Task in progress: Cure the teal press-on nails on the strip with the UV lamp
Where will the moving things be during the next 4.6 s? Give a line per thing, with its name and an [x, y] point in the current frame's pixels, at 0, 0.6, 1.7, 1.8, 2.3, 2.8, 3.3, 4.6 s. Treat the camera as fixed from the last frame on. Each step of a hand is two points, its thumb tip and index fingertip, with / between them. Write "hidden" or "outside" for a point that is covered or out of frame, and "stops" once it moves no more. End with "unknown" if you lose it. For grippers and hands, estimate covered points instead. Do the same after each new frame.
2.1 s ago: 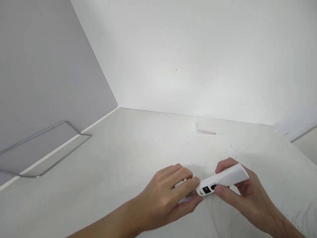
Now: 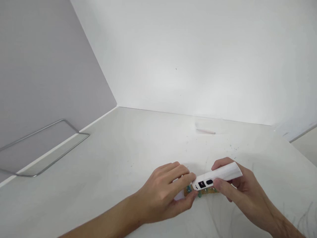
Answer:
white handheld UV lamp: [217, 177] [217, 176] [228, 166] [229, 166] [229, 165] [233, 167] [226, 173] [205, 187]
left hand: [193, 187]/[198, 181] [193, 188]/[198, 182] [189, 186]/[209, 180] [189, 187]/[208, 180] [189, 186]/[210, 181] [183, 184]/[197, 186] [191, 187]/[199, 181] [196, 191]/[200, 186]
right hand: [212, 177]/[212, 176] [212, 177]/[213, 178] [232, 153]/[227, 165] [232, 154]/[227, 164] [227, 159]/[226, 163] [225, 166]/[228, 166] [218, 173]/[221, 169] [209, 198]/[206, 180]

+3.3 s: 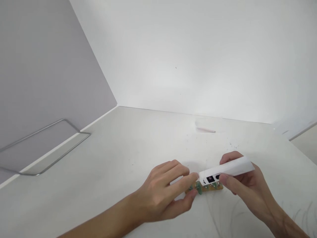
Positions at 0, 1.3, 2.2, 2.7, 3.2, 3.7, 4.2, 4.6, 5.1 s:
white handheld UV lamp: [226, 171] [205, 185] [189, 156] [186, 158] [185, 161] stops
left hand: [191, 185]/[199, 179] [196, 190]/[200, 184] [192, 169]/[190, 160] [191, 160]/[189, 162] [193, 164]/[188, 164] [193, 166]/[189, 163] [191, 166]/[188, 162] [191, 164]/[185, 162] [190, 165]/[185, 162]
right hand: [218, 172]/[222, 167] [209, 196]/[206, 178] [219, 171]/[217, 171] [217, 172]/[214, 171] [217, 174]/[214, 174] [214, 176]/[214, 186] [230, 178]/[230, 194] [232, 185]/[252, 218] [229, 183]/[246, 215]

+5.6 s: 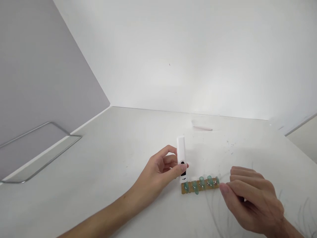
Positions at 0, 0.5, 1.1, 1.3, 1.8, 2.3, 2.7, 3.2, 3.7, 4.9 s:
white handheld UV lamp: [182, 159] [186, 164] [187, 166] [186, 164] stops
left hand: [188, 163]/[183, 160] [187, 175]/[188, 172] [191, 176]/[188, 173] [191, 170]/[185, 169] [190, 166]/[184, 167] [190, 166]/[181, 170] [190, 165]/[183, 168] [190, 166]/[185, 167] [189, 164]/[186, 165] [188, 164]/[183, 167]
right hand: [225, 179]/[243, 211] [225, 181]/[242, 214] [215, 184]/[213, 192] [215, 184]/[215, 194] [213, 184]/[219, 201] [212, 185]/[221, 203] [214, 184]/[223, 204] [214, 184]/[222, 202] stops

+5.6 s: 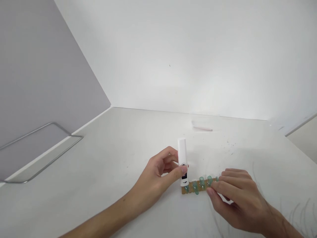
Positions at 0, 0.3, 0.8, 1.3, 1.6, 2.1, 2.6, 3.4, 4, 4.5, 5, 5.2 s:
white handheld UV lamp: [183, 162] [183, 162] [183, 162] [183, 163] [183, 162] [183, 162] [183, 163] [183, 162] [183, 162] [187, 167] [189, 172] [189, 172]
left hand: [187, 164]/[183, 166] [187, 165]/[181, 167] [187, 166]/[181, 168] [187, 165]/[182, 168] [187, 165]/[182, 166] [187, 164]/[179, 168] [187, 165]/[180, 168] [188, 165]/[182, 166] [187, 167]/[183, 168] [188, 178]/[188, 177] [188, 183]/[190, 178] [187, 182]/[190, 178]

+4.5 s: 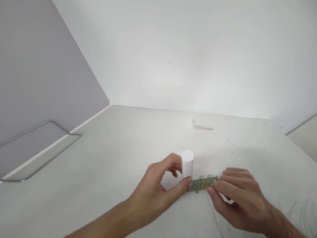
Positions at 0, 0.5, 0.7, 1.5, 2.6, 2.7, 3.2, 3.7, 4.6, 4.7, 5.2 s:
left hand: [188, 177]/[188, 176] [188, 182]/[190, 177] [187, 181]/[190, 177] [187, 182]/[191, 177] [186, 173]/[188, 171] [187, 175]/[189, 172] [186, 174]/[189, 171] [184, 173]/[188, 172] [183, 174]/[185, 173] [184, 174]/[186, 173] [183, 171]/[186, 171]
right hand: [212, 184]/[218, 201] [212, 185]/[218, 202] [212, 186]/[219, 203] [228, 155]/[236, 173] [222, 192]/[220, 187] [221, 192]/[219, 187] [219, 190]/[217, 187] stops

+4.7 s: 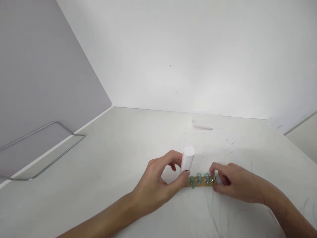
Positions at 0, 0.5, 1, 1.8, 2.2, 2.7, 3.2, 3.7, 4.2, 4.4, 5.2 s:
left hand: [185, 171]/[187, 170] [184, 168]/[187, 168] [186, 169]/[187, 168] [193, 175]/[196, 171] [184, 172]/[189, 170] [183, 171]/[186, 170] [189, 171]/[191, 168] [190, 172]/[190, 171] [190, 173]/[189, 172] [190, 172]/[190, 169] [190, 176]/[190, 173]
right hand: [219, 187]/[216, 184] [219, 186]/[216, 184] [218, 184]/[216, 183] [218, 184]/[216, 183] [218, 185]/[216, 183] [219, 185]/[216, 183] [218, 184]/[216, 183] [221, 164]/[217, 163] [219, 161]/[216, 163] [219, 161]/[217, 165] [218, 163]/[214, 167]

